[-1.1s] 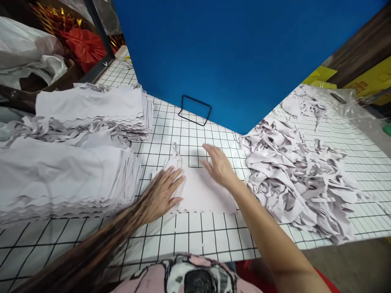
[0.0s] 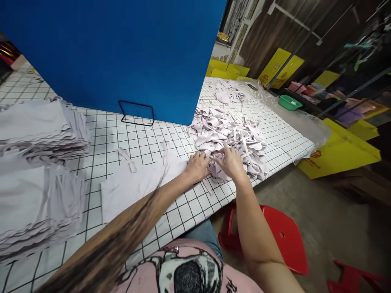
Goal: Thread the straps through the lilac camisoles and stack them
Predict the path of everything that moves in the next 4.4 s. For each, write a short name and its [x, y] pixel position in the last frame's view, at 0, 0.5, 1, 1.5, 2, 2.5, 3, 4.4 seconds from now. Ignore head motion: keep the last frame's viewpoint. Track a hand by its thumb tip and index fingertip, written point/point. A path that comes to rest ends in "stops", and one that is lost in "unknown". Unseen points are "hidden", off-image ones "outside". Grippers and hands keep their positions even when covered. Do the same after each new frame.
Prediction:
lilac camisole: [214, 163] [230, 161] [240, 158] [173, 184] [165, 188] [184, 178] [170, 199] [179, 150]
left hand: [211, 171]/[210, 163] [225, 168]/[218, 156] [230, 174]/[228, 176] [157, 185]/[145, 176] [149, 174]/[148, 177] [151, 183]/[142, 181] [158, 182]/[167, 179] [186, 104]/[193, 115]
right hand: [216, 157]/[218, 155] [255, 140]/[254, 139] unknown

